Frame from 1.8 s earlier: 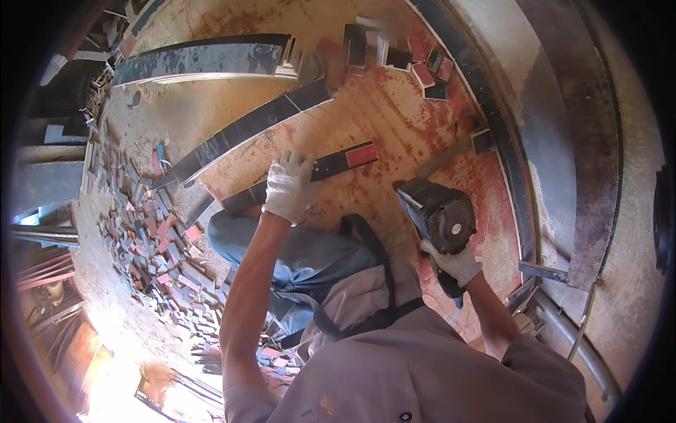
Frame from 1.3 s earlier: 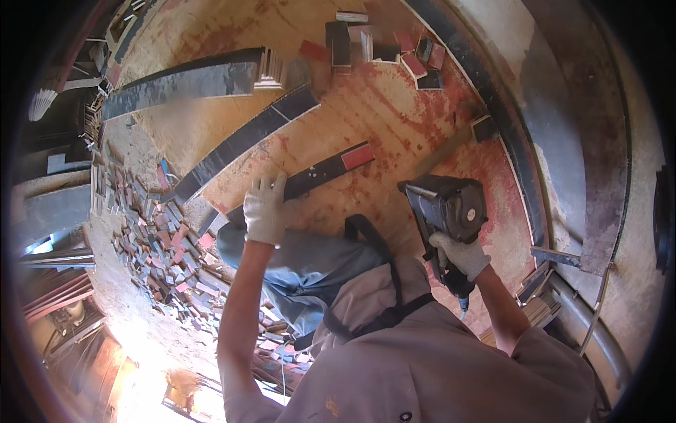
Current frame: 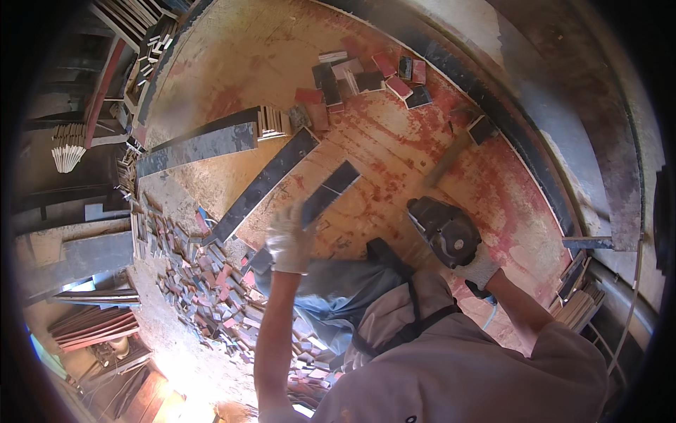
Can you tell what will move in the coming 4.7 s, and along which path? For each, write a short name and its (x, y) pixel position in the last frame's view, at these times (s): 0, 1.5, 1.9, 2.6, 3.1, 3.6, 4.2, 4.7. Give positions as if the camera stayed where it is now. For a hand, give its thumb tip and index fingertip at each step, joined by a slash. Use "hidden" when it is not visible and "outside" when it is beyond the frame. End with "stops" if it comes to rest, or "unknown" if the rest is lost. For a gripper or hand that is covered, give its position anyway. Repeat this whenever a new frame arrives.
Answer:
black pneumatic nail gun: (446, 232) (442, 241) (442, 242) (440, 244) (441, 240) (431, 224) (425, 210) (452, 211)
left hand: (314, 225)/(300, 199) (351, 204)/(341, 186) (355, 205)/(344, 188) (351, 204)/(342, 188) (351, 204)/(343, 187) (354, 203)/(347, 187) (356, 203)/(346, 183) (327, 224)/(319, 204)
right hand: (442, 269)/(451, 234) (440, 275)/(446, 239) (441, 278)/(448, 240) (444, 265)/(438, 241) (437, 277)/(450, 238) (430, 275)/(432, 234) (415, 245)/(416, 237) (438, 251)/(444, 226)

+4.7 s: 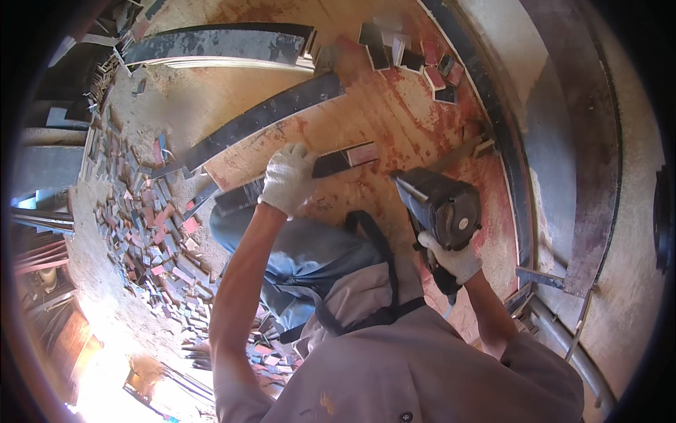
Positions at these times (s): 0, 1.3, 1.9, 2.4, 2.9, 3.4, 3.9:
black pneumatic nail gun: (440, 208) (426, 230) (423, 235) stops
worn gray plywood block: (326, 58) hidden (352, 57) (356, 154) stops
left hand: (313, 181)/(313, 156) (351, 77)/(333, 56) (367, 74)/(347, 53) (354, 168)/(343, 128) (345, 167)/(342, 141) (351, 166)/(342, 141) (352, 164)/(343, 143)
right hand: (418, 242)/(427, 221) (415, 263)/(428, 238) (415, 269)/(427, 236) stops

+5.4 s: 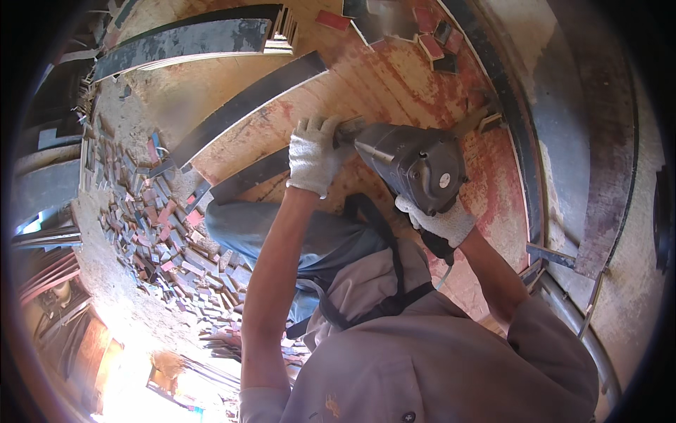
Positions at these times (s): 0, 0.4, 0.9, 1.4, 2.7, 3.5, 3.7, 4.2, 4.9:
black pneumatic nail gun: (415, 166) (445, 182) (434, 205) (428, 212) (423, 217) (422, 204) (420, 186) (421, 183) (441, 202)
black plywood strip: (280, 162) (286, 158) (182, 229) hidden hidden hidden hidden hidden hidden
worn gray plywood block: (351, 130) (350, 127) (212, 159) hidden hidden hidden hidden hidden hidden
black plywood strip: (243, 106) (243, 106) (243, 106) (283, 134) (293, 158) (293, 158) (293, 158) (293, 158) (225, 180)
black plywood block: hidden hidden hidden hidden (355, 138) (359, 136) (359, 136) (362, 138) (275, 134)
left hand: (344, 147)/(339, 119) (325, 155)/(315, 129) (219, 196)/(188, 172) (289, 148)/(283, 115) (352, 151)/(347, 124) (355, 150)/(351, 125) (354, 150)/(352, 125) (353, 150)/(348, 119) (243, 186)/(221, 158)
right hand: (400, 207)/(396, 187) (422, 224)/(424, 205) (420, 241)/(435, 209) (418, 247)/(435, 216) (415, 256)/(427, 218) (411, 248)/(420, 215) (409, 225)/(405, 207) (408, 215)/(410, 200) (428, 239)/(441, 212)

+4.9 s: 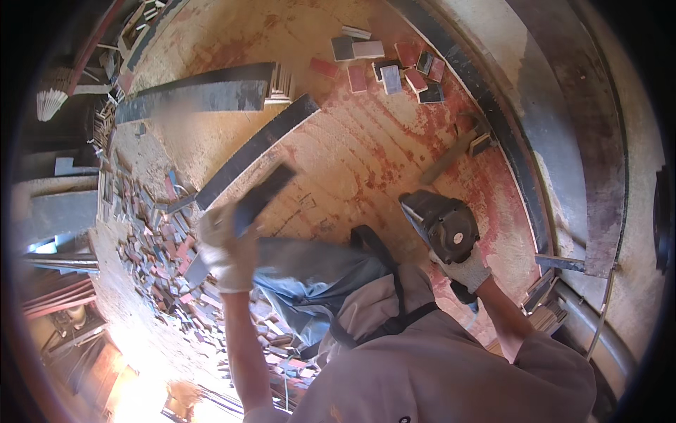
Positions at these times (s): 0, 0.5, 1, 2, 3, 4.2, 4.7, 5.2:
black pneumatic nail gun: (441, 225) (431, 235) (424, 241) (425, 243) (415, 203) (431, 192) (435, 231) (430, 233)
black plywood strip: (255, 149) (259, 155) (294, 188) (294, 188) (294, 188) (298, 186) (208, 248) hidden
red plywood block: (357, 78) (357, 78) (351, 77) (360, 156) (358, 155) (358, 155) (239, 194) hidden
red plywood block: (323, 68) (323, 68) (323, 68) (323, 68) (323, 68) (323, 68) (323, 68) (310, 66)
left hand: (255, 225)/(234, 201) (267, 171)/(255, 147) (361, 91)/(335, 78) (346, 172)/(340, 152) (351, 172)/(346, 152) (325, 190)/(316, 164) (234, 229)/(211, 212) (327, 80)/(323, 61)
right hand: (432, 262)/(443, 235) (423, 270)/(437, 239) (419, 275)/(429, 241) (420, 281)/(432, 245) (408, 245)/(409, 221) (410, 231)/(413, 220) (430, 266)/(444, 233) (423, 266)/(438, 233)

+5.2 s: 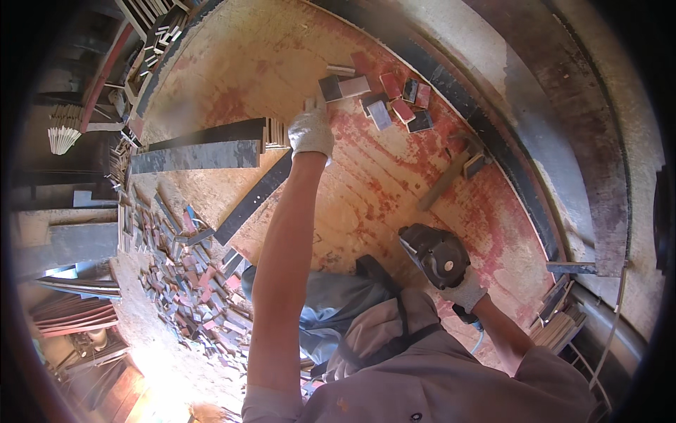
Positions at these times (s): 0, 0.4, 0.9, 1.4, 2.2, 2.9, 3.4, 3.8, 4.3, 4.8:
black pneumatic nail gun: (436, 255) (437, 255) (435, 258) (433, 261) (432, 262) (426, 231) (428, 231) (442, 241) (448, 254) (444, 257)
black plywood strip with white specks: (257, 195) (261, 193) (316, 222) (313, 223) (313, 223) (313, 223) (312, 225) (309, 224) (213, 282) hidden
red plywood block: (309, 106) (304, 172) (363, 213) (366, 203) (366, 200) (367, 201) (366, 202) (366, 200) (246, 239) hidden
left hand: (327, 117)/(322, 99) (313, 175)/(299, 160) (368, 219)/(356, 204) (362, 214)/(354, 194) (364, 212)/(356, 193) (364, 212)/(360, 195) (353, 219)/(339, 190) (334, 225)/(327, 202) (234, 276)/(207, 241) (198, 178)/(178, 122)
right hand: (430, 287)/(445, 254) (433, 290)/(445, 260) (430, 294)/(441, 258) (426, 298)/(440, 263) (425, 298)/(437, 262) (415, 277)/(428, 247) (414, 264)/(413, 252) (433, 276)/(434, 254) (438, 283)/(447, 262) (436, 269)/(455, 243)

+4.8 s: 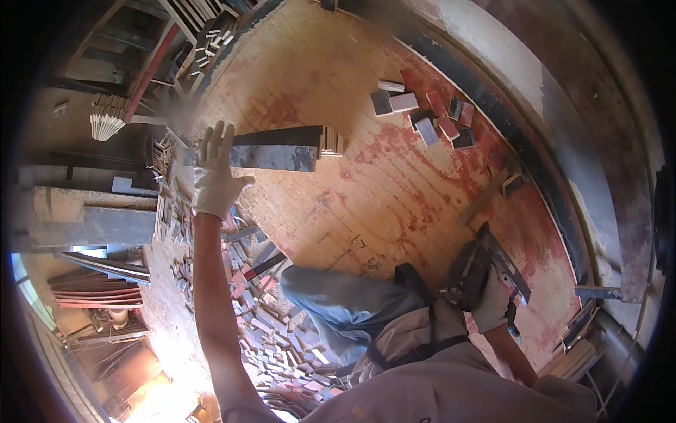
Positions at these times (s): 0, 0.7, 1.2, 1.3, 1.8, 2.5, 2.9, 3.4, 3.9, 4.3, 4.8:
black pneumatic nail gun: (477, 273) (482, 260) (482, 260) (482, 260) (482, 260) (482, 260) (482, 260) (482, 260) (474, 261) (471, 268) (475, 247)
stack of dark plywood strips: (269, 151) (263, 142) (274, 146) (275, 144) (306, 167) (312, 175) stops
worn gray-black plywood strip: hidden hidden hidden hidden hidden (304, 167) (364, 229) (363, 229) (362, 230) (363, 229) (358, 233)
gray plywood block: (427, 131) (427, 131) (427, 131) (427, 131) (427, 131) (427, 130) (461, 201) (416, 205) stops
left hand: (248, 177)/(233, 122) (212, 140)/(190, 123) (203, 154)/(218, 143) (205, 155)/(219, 145) (238, 215)/(246, 204) (304, 184)/(283, 157) (377, 236)/(372, 213) (414, 220)/(405, 194) stops
right hand: (468, 285)/(489, 260) (419, 188)/(424, 181) (369, 115)/(359, 131) (367, 117)/(355, 129) (372, 104)/(359, 115) (422, 139)/(432, 126) (445, 211)/(455, 188) (432, 208)/(438, 200) (468, 290)/(491, 256) (464, 292)/(483, 256) (452, 275)/(458, 281)

